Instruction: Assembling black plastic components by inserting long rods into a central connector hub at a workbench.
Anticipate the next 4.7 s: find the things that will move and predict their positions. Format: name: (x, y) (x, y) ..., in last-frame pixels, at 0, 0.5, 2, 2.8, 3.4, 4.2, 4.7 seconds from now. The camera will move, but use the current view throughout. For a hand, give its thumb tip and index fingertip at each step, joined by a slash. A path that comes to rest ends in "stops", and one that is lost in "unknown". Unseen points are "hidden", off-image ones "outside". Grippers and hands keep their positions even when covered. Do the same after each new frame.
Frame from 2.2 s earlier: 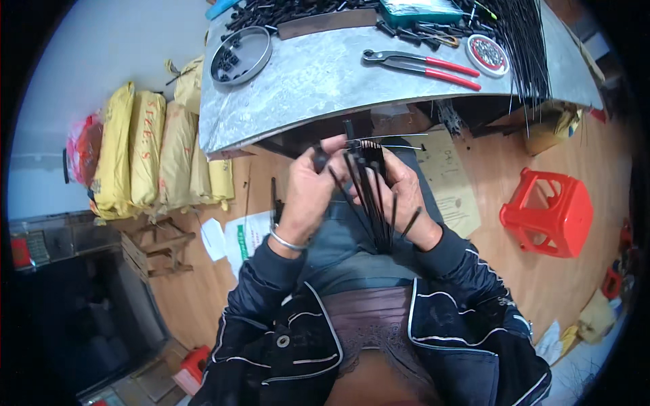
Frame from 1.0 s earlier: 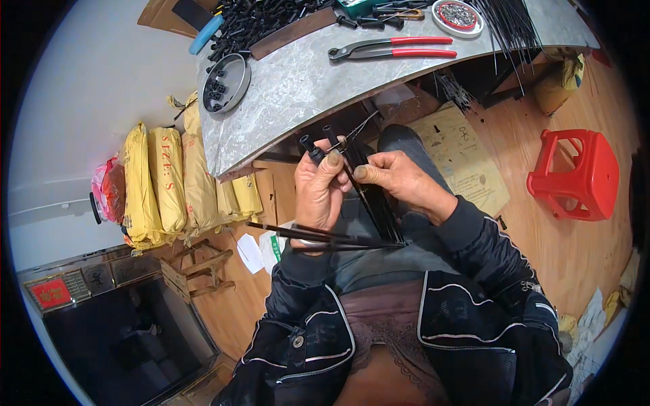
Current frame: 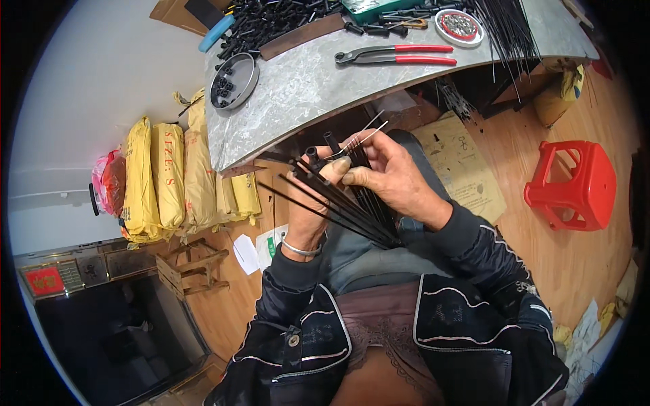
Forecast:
bundle of long black rods: (364, 201) (367, 199) (369, 201) (370, 195) (370, 195) (367, 198) (377, 199)
black plastic connector hub: (315, 160) (318, 118) (336, 121) (331, 123) (334, 122) (339, 118) (342, 119)
left hand: (337, 158)/(337, 148) (301, 104)/(331, 98) (325, 117)/(345, 102) (346, 148)/(340, 133) (352, 152)/(339, 128) (347, 147)/(345, 127) (349, 151)/(347, 127)
right hand: (344, 175)/(345, 143) (349, 167)/(346, 142) (351, 154)/(351, 143) (347, 152)/(347, 147) (352, 168)/(354, 162) (356, 166)/(365, 161) (356, 171)/(364, 175)

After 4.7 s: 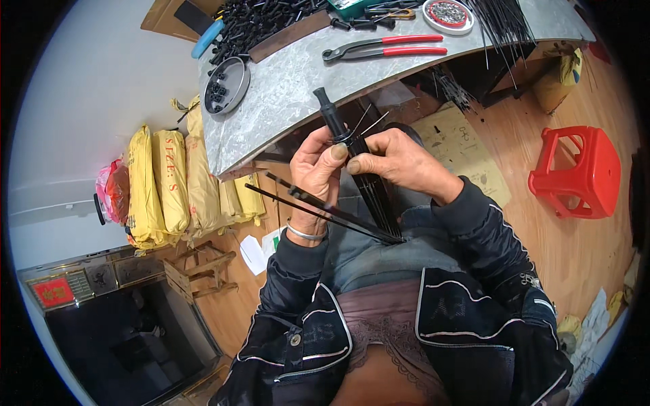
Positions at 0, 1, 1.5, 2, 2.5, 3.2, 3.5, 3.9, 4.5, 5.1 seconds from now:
black plastic connector hub: (332, 117) (331, 115) (332, 118) (333, 123) (332, 125) (322, 127) stops
left hand: (340, 148)/(337, 124) (341, 146)/(337, 123) (337, 153)/(338, 124) (337, 161)/(340, 131) (336, 164)/(337, 132) (326, 165)/(331, 135) (329, 163)/(335, 135) stops

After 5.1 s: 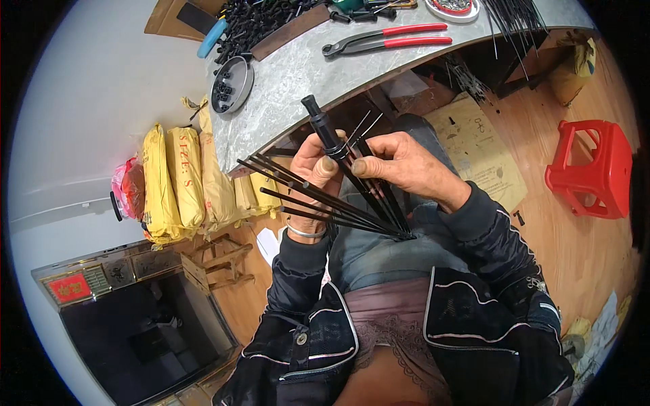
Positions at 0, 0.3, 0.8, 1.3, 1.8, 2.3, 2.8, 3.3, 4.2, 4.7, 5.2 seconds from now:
bundle of long black rods: (374, 195) (374, 193) (362, 197) (369, 195) (368, 196) (366, 192) (361, 192) (361, 193) (364, 193) (360, 198) (362, 190)
black plastic connector hub: (323, 126) (324, 125) (318, 131) (323, 128) (326, 125) (331, 127) (328, 131) (326, 131) (330, 132) (326, 141) (329, 130)
left hand: (332, 164)/(333, 134) (333, 161)/(335, 131) (327, 164)/(334, 134) (330, 159)/(339, 131) (337, 158)/(337, 129) (341, 161)/(340, 133) (335, 156)/(332, 132) (340, 157)/(333, 130) (341, 160)/(337, 132) (341, 169)/(345, 142) (342, 162)/(347, 121)
right hand: (352, 170)/(358, 176) (353, 167)/(361, 174) (347, 175)/(370, 176) (352, 169)/(361, 173) (353, 168)/(370, 178) (355, 167)/(364, 174) (357, 166)/(342, 156) (355, 163)/(344, 157) (356, 166)/(345, 161) (356, 175)/(334, 167) (359, 164)/(336, 155)

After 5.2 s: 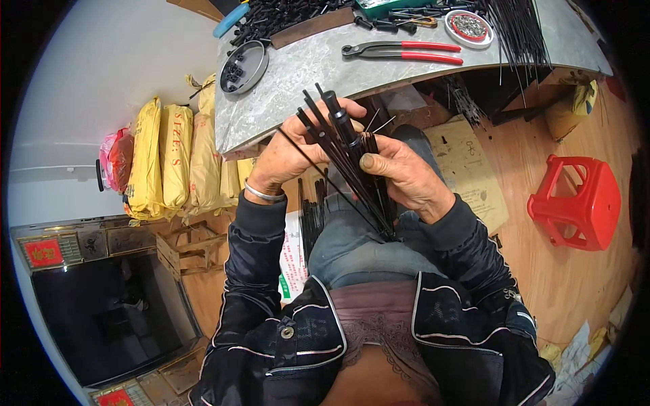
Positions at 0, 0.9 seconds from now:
black plastic connector hub: (341, 122) (353, 100)
left hand: (350, 152)/(358, 117) (358, 129)/(354, 116)
right hand: (366, 156)/(342, 147) (362, 136)/(357, 116)

